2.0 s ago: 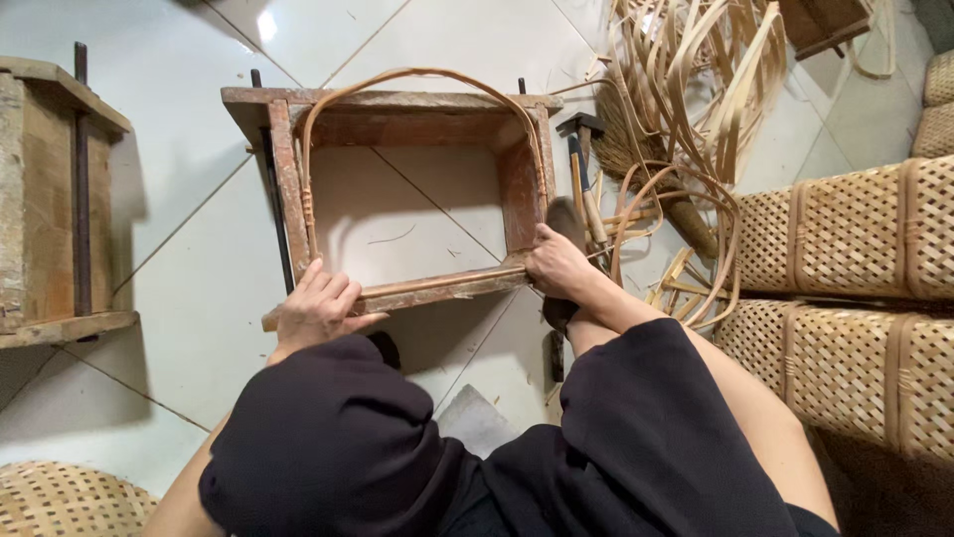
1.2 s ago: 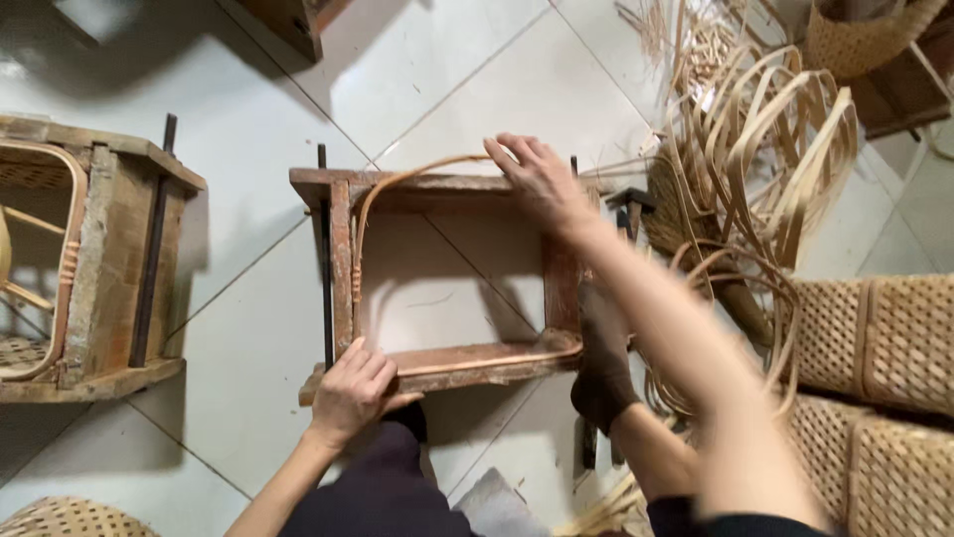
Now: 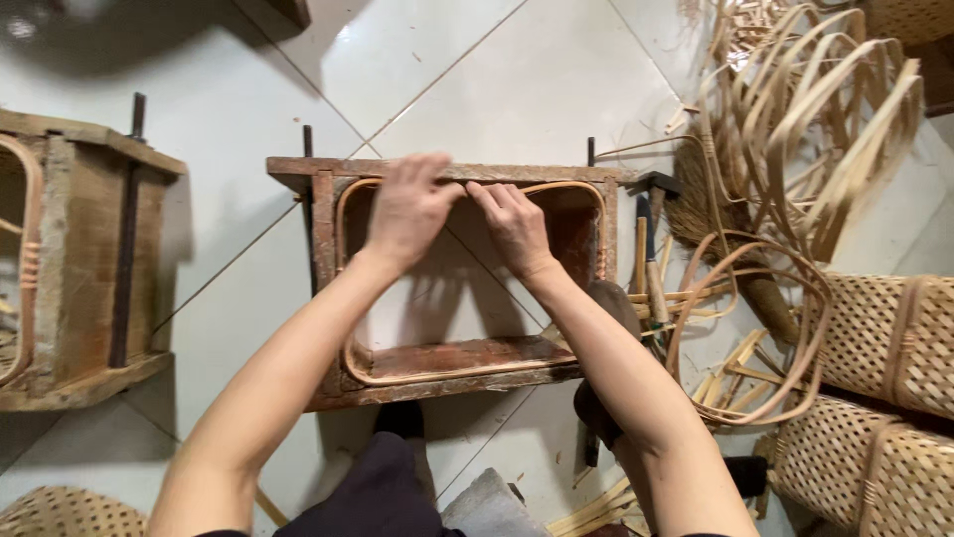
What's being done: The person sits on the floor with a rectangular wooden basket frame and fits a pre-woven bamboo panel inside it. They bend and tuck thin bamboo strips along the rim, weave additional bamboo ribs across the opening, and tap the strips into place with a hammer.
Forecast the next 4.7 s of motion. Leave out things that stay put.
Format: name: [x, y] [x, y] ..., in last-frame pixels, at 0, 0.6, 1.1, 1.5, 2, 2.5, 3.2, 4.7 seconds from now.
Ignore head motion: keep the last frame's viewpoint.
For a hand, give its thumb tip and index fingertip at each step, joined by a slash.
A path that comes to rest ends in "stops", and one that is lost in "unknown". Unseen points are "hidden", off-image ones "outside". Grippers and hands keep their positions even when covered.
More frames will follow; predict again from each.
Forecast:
rectangular wooden basket mold: [459, 280] [459, 280] [459, 280] [445, 282] [455, 260] [470, 246] [461, 238] [461, 238]
bamboo rim hoop: [474, 280] [472, 248] [456, 268] [450, 304] [469, 270] [496, 235] [467, 223] [468, 242]
left hand: [442, 201]/[449, 188] [487, 180]/[481, 163] [434, 255]/[437, 235] [370, 425]/[350, 390] [396, 396]/[374, 362] [374, 153]/[372, 133] [350, 132]/[353, 115] [310, 181]/[272, 143]
right hand: [490, 207]/[472, 184] [599, 197]/[598, 152] [596, 244]/[598, 203] [692, 422]/[684, 375] [602, 362]/[590, 337] [559, 166]/[557, 131] [489, 143]/[482, 128] [633, 153]/[636, 142]

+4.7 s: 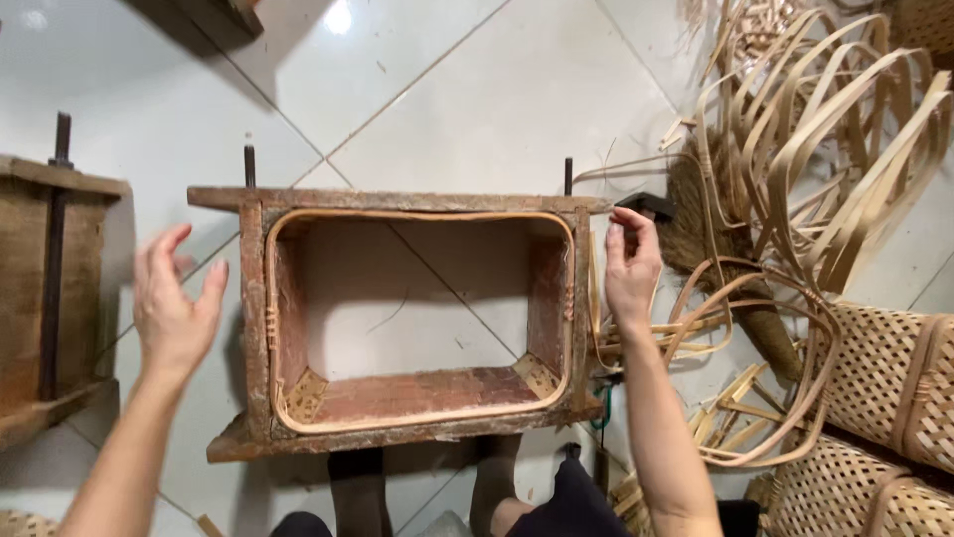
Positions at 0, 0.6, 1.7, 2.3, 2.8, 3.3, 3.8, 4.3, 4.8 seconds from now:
rectangular wooden basket mold: [414, 318] [408, 255] [422, 324] stops
second bamboo rim hoop: [753, 365] [753, 365] [733, 360] [796, 289] [515, 194] [483, 245] [470, 218] [466, 215] [456, 231]
left hand: [235, 261]/[190, 222] [215, 305]/[205, 276] [232, 344]/[231, 333] [545, 484]/[568, 398] [234, 272]/[277, 227] [346, 412]/[342, 392] [367, 434]/[342, 395] stops
right hand: [612, 225]/[617, 210] [615, 275]/[606, 257] [682, 355]/[687, 354] [855, 486]/[855, 460] [550, 417]/[514, 399] [524, 440]/[486, 428] [499, 381]/[486, 370] [496, 375]/[479, 363] [578, 341]/[600, 296]

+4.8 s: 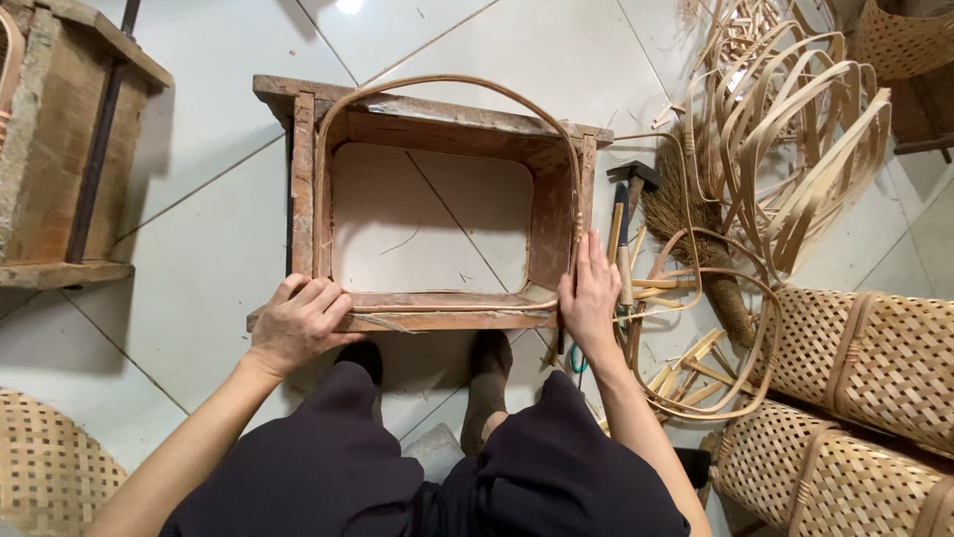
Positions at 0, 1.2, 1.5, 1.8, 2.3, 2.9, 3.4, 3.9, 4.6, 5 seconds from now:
second bamboo rim hoop: [447, 194] [447, 204] [446, 212] [447, 221] [443, 215] [446, 234] [451, 230] [454, 232] [438, 243] [438, 240]
left hand: [363, 334]/[341, 298] [370, 332]/[350, 297] [375, 344]/[343, 307] [370, 344]/[343, 312] [370, 351]/[346, 316] [319, 194]/[299, 184] [335, 177]/[299, 170] [395, 163]/[409, 143] [470, 176]/[461, 157] [473, 154]/[470, 123]
right hand: [565, 275]/[589, 232] [556, 318]/[558, 304] [554, 325]/[565, 316] [542, 341]/[548, 318] [518, 120]/[496, 79] [490, 147]/[465, 119] [491, 173]/[466, 156] [483, 172]/[467, 152] [584, 210]/[606, 162] [595, 251]/[603, 212]

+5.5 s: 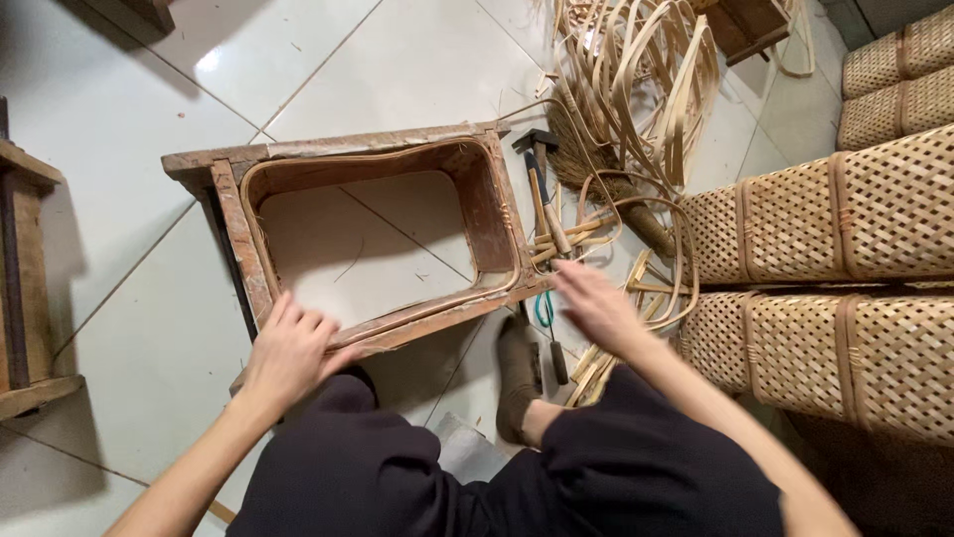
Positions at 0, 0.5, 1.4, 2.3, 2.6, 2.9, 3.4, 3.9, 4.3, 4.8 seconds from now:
rectangular wooden basket mold: [370, 246] [375, 242] [376, 225] stops
second bamboo rim hoop: [380, 242] [384, 240] [383, 221] stops
woven bamboo panel loop: outside outside outside [425, 191] [402, 207] [405, 202] [401, 206] [319, 179] [369, 226] [421, 219]
left hand: [356, 349]/[334, 328] [339, 371]/[315, 343] outside [418, 295]/[433, 273] [380, 262]/[390, 250] [369, 187]/[379, 138] [376, 186]/[370, 162] outside [135, 284]/[132, 220] [295, 259]/[260, 222]
right hand: [562, 310]/[552, 272] [500, 299]/[491, 281] [420, 176]/[412, 136] [590, 102]/[595, 60] [438, 149]/[418, 136] [427, 167]/[427, 171] [427, 195]/[417, 172] [400, 187]/[388, 177] [416, 227]/[397, 210] [427, 226]/[409, 210]

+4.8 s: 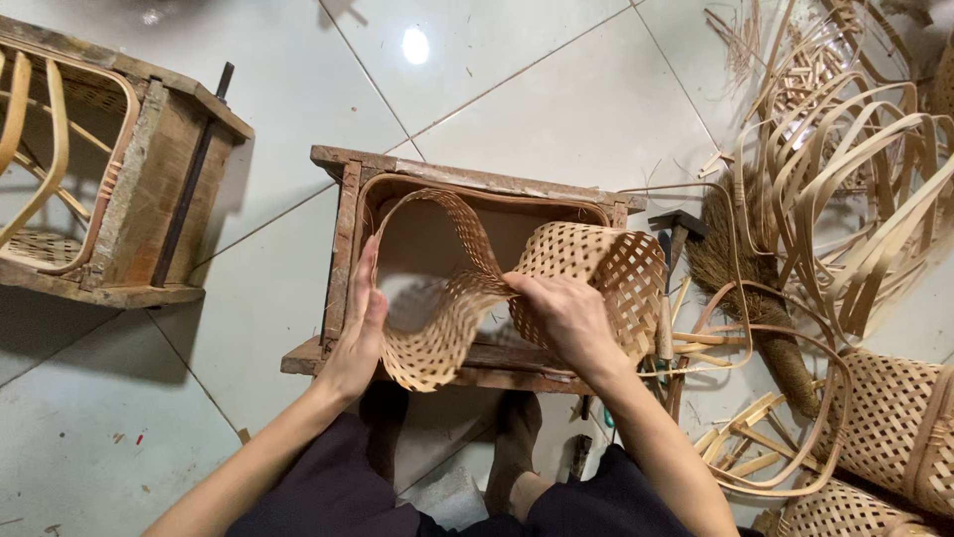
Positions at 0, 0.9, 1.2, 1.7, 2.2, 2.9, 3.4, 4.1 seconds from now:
woven bamboo panel loop: [514, 288] [486, 269] [488, 271] [473, 269] [470, 276] [477, 280] [476, 275] [475, 286]
left hand: [373, 294]/[366, 243] [449, 286]/[447, 247] [448, 273]/[452, 266] [463, 273]/[465, 271] [485, 337]/[487, 287] [380, 199]/[378, 149] [412, 320]/[427, 270] [467, 378]/[473, 341]
right hand: [519, 296]/[507, 275] [472, 281]/[463, 265] [515, 276]/[505, 252] [590, 307]/[594, 275] [587, 310]/[589, 273] [478, 252]/[471, 235] [484, 280]/[483, 246] [503, 378]/[495, 358]

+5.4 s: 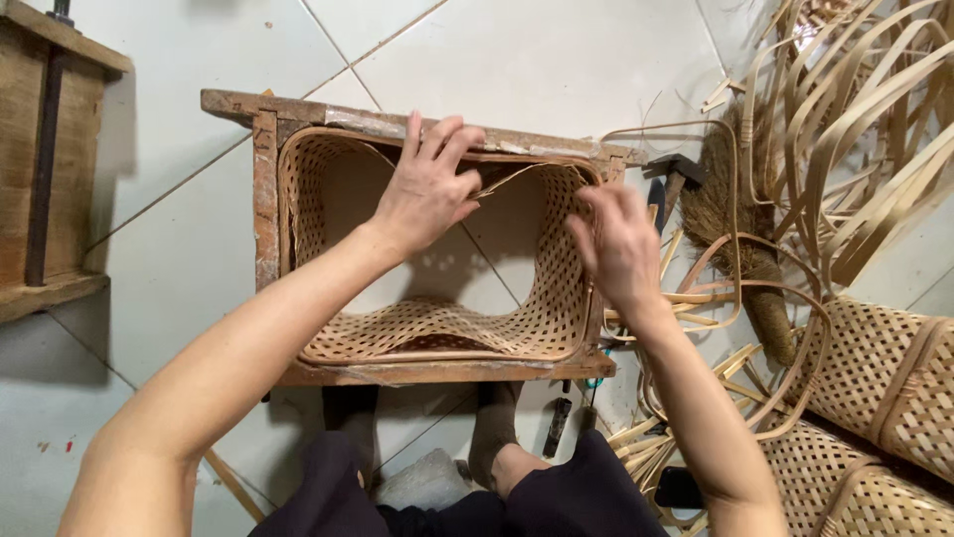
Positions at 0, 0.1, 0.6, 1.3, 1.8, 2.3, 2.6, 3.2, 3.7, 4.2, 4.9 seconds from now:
left hand: [476, 209]/[468, 189] [475, 211]/[458, 207] [479, 202]/[471, 183] [473, 204]/[480, 112] [470, 182]/[477, 123] [465, 165]/[471, 125] [471, 154]/[483, 116] [418, 390]/[435, 348] [481, 184]/[467, 115] [468, 188]/[458, 120] [464, 138]/[456, 133]
right hand: [569, 220]/[583, 194] [581, 200]/[596, 187] [575, 202]/[586, 182] [351, 359]/[345, 327] [430, 196]/[429, 193] [422, 177]/[419, 169] [413, 231]/[401, 211] [415, 336]/[399, 320] [502, 165]/[489, 153] [497, 167]/[487, 155] [476, 200]/[472, 186]

